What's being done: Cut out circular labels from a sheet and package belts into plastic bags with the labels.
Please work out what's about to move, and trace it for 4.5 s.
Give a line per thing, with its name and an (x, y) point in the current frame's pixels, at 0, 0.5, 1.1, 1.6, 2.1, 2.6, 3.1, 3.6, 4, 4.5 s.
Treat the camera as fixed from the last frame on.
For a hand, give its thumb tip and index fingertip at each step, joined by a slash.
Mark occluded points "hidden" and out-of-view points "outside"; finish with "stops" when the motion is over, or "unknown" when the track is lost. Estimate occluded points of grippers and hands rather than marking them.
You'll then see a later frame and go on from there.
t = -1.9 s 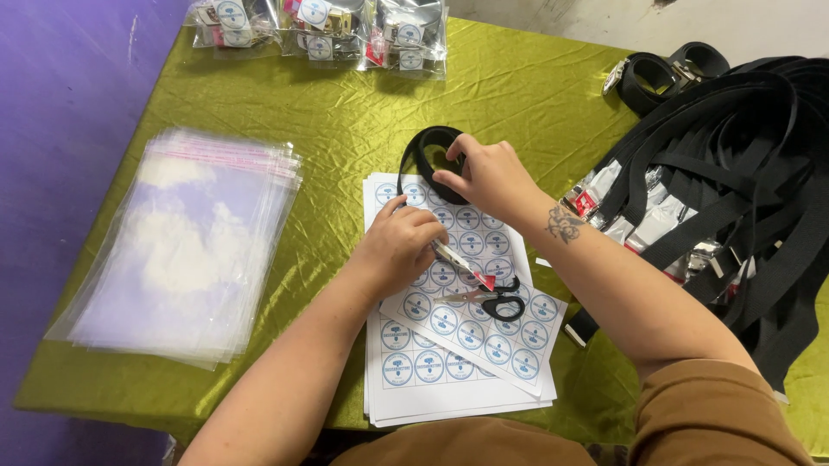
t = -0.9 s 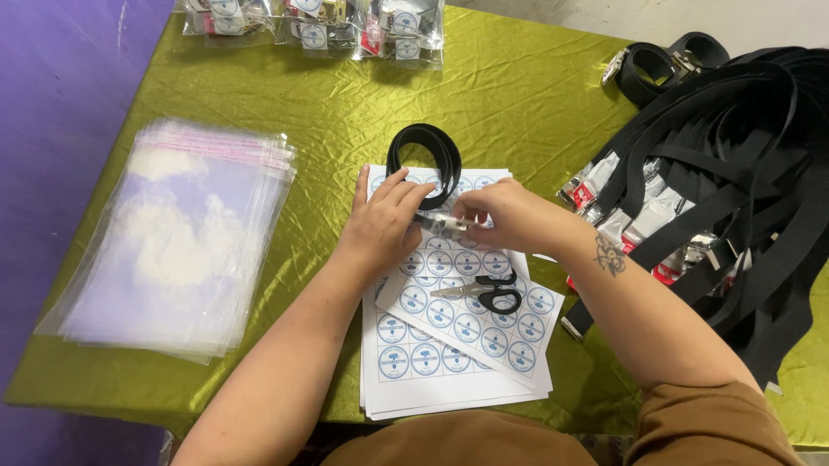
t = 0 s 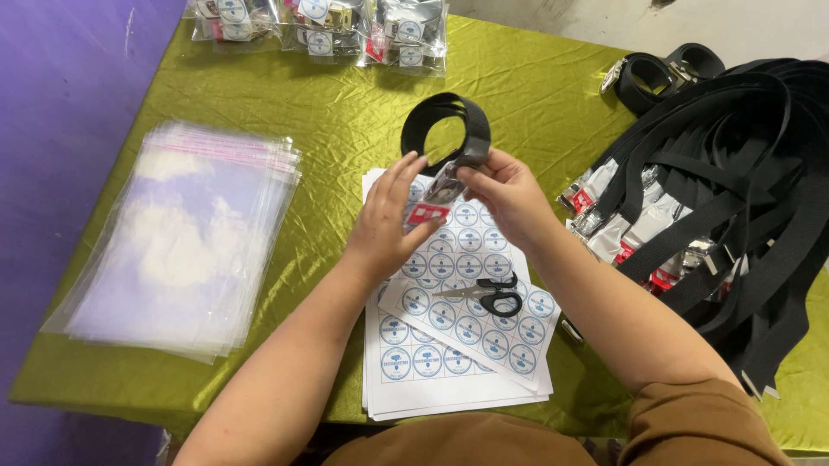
coiled black belt with metal buckle and red tag: (444, 145) (449, 186) (458, 191) (466, 195) (455, 199) (462, 193) (455, 188) stops
clear plastic bag: hidden hidden hidden hidden hidden (172, 240) (160, 234) (350, 120) (341, 141) (333, 143)
left hand: (442, 220)/(421, 160) (428, 215)/(442, 195) (381, 184)/(393, 179) (410, 224)/(425, 192) (427, 232)/(438, 193) (279, 180)/(235, 156) (260, 179)/(254, 173) (386, 202)/(386, 202) (376, 194)/(372, 182) (359, 201)/(369, 191)
right hand: (455, 176)/(453, 158) (476, 206)/(489, 171) (482, 224)/(478, 213) (461, 233)/(463, 211) (453, 237)/(447, 215) (447, 233)/(484, 164) (457, 217)/(472, 177) (454, 223)/(479, 172) (454, 230)/(477, 168) (462, 214)/(464, 180)

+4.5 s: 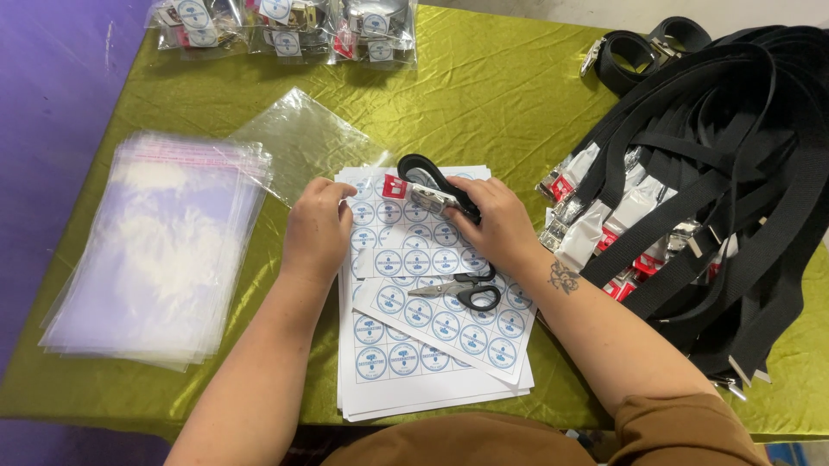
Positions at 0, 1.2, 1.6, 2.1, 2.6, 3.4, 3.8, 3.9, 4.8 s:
coiled black belt with metal buckle and red tag: (434, 188) (427, 197) (427, 193) (436, 187) (448, 174) (419, 196) (418, 205) (414, 209) (400, 189)
clear plastic bag: (308, 149) (343, 123) (334, 137) (335, 145) (367, 115) (356, 162) (361, 176) stops
left hand: (341, 205)/(351, 194) (357, 195)/(372, 170) (365, 195)/(385, 163) (390, 205)/(417, 176) (426, 243)/(380, 167) (343, 182)/(363, 164) (364, 190)/(373, 173) (357, 189)/(366, 172) (373, 194)/(390, 179)
right hand: (446, 213)/(445, 178) (439, 220)/(440, 188) (441, 212)/(441, 187) (445, 209)/(454, 179) (452, 198)/(462, 167) (441, 220)/(458, 173) (432, 238)/(495, 162) (430, 242)/(494, 164) (428, 234)/(421, 219)

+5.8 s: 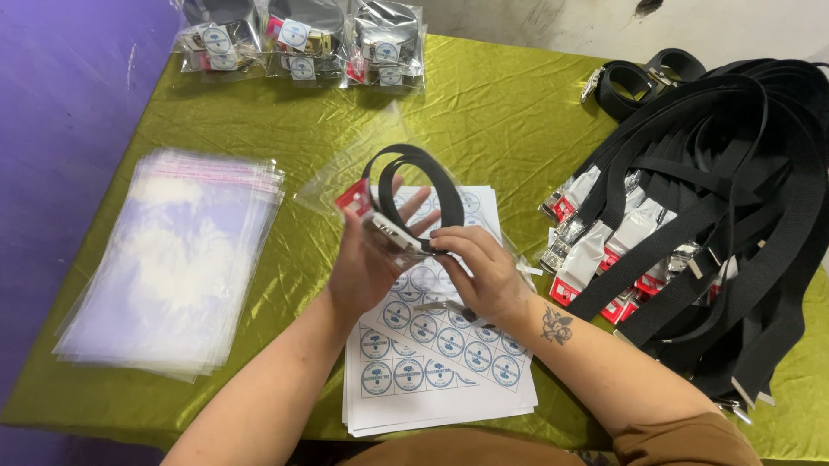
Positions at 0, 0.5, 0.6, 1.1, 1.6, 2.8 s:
coiled black belt with metal buckle and red tag: (411, 201) (421, 209) (418, 204) (418, 216) (406, 209) (419, 216)
clear plastic bag: (404, 201) (434, 236) (430, 231) (431, 238) (421, 230) (433, 242)
left hand: (342, 210)/(403, 182) (401, 232)/(448, 223) (381, 223)/(428, 204) (375, 213)/(421, 191) (368, 207)/(407, 183) (387, 238)/(428, 192)
right hand: (435, 254)/(429, 242) (424, 272)/(426, 246) (428, 264)/(430, 243) (423, 271)/(429, 259) (423, 261)/(414, 237) (432, 263)/(422, 248)

